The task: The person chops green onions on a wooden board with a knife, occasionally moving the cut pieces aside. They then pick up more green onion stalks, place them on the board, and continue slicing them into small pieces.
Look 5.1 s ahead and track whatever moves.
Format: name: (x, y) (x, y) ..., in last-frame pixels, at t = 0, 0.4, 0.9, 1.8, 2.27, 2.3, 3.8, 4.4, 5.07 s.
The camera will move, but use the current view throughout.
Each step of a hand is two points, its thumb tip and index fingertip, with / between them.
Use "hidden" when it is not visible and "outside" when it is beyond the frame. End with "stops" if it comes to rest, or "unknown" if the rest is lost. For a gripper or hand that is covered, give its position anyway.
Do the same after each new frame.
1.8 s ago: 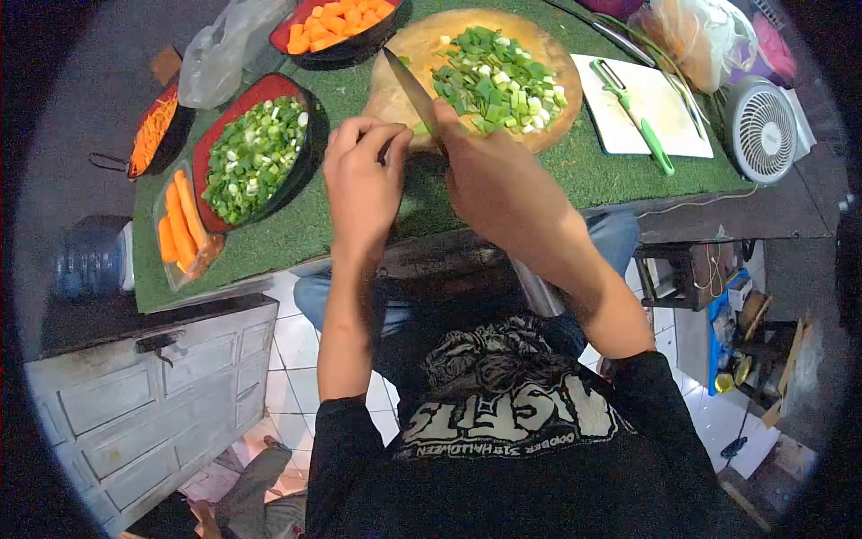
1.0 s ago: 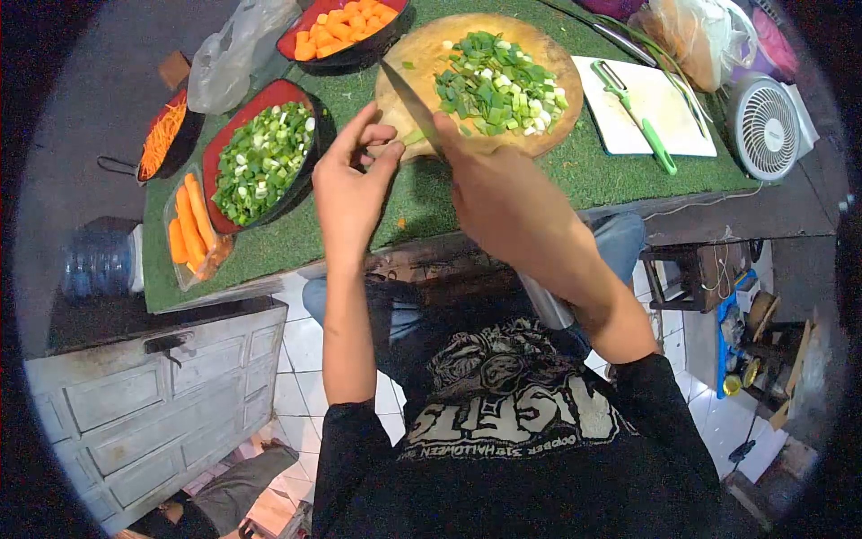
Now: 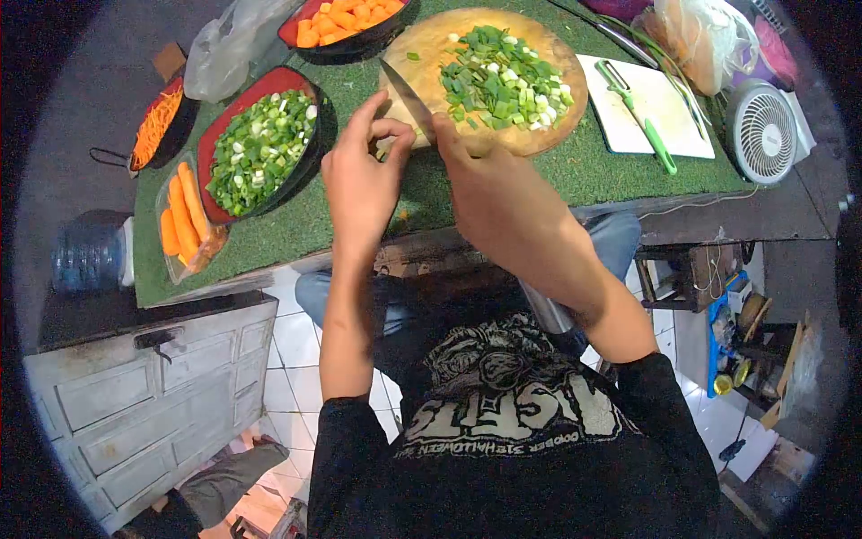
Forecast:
large steel kitchen knife: (423, 117) (439, 103) (445, 107) (685, 179) (736, 254) (736, 260) (612, 194) (507, 126) (503, 103)
short green onion piece: (414, 137) (404, 134) (392, 130) hidden hidden hidden hidden hidden hidden
long green onion stalk: (681, 81) (681, 81) (681, 81) (681, 81) hidden hidden (323, 157) (370, 136) (407, 116)
loose pile of chopped green onion: (502, 80) (502, 80) (502, 80) (502, 80) (502, 80) (502, 80) (502, 80) (511, 65) (511, 64)
left hand: (405, 137)/(382, 95) (410, 126)/(394, 91) (378, 130)/(370, 98) unknown
right hand: (458, 187)/(448, 128) (471, 161)/(471, 112) (465, 129)/(451, 77) (687, 219)/(695, 162) (734, 285)/(741, 256) (735, 287)/(741, 259) (634, 253)/(635, 168) (530, 145)/(493, 94) (530, 129)/(502, 68)

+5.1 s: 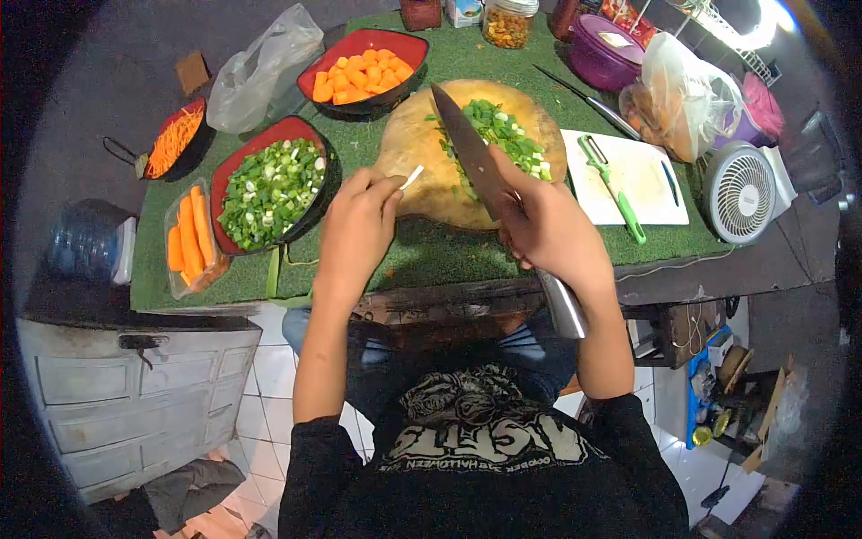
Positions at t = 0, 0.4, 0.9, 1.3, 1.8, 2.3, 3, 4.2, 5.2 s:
large steel kitchen knife: (485, 182) (446, 197) (436, 192) (424, 192) (432, 191) (431, 186) (430, 187) (425, 196) (428, 186)
long green onion stalk: (403, 185) (411, 187) (412, 191) (411, 191) (412, 194) (417, 193) (417, 194) (392, 205) (396, 204)
left hand: (398, 196)/(399, 182) (391, 202)/(404, 185) (399, 198)/(404, 187) (400, 202)/(405, 184) (390, 209)/(398, 195) (397, 207)/(401, 194) (397, 211)/(402, 196) (372, 235)/(369, 214) (383, 231)/(378, 210)
right hand: (506, 206)/(487, 150) (491, 251)/(461, 192) (475, 244)/(450, 175) (468, 256)/(447, 191) (475, 244)/(449, 171) (472, 239)/(442, 179) (477, 251)/(446, 193) (470, 251)/(441, 193) (465, 241)/(434, 177)

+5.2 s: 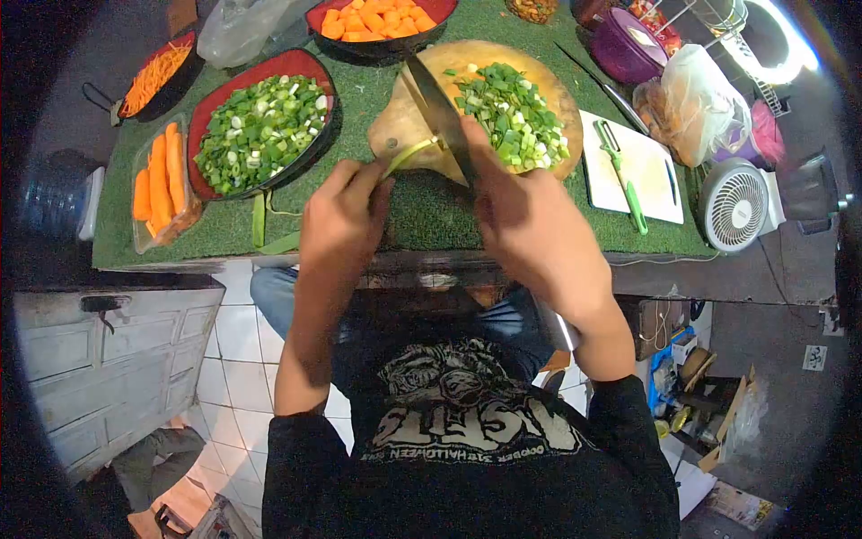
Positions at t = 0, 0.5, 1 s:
large steel kitchen knife: (457, 139) (450, 141) (436, 147)

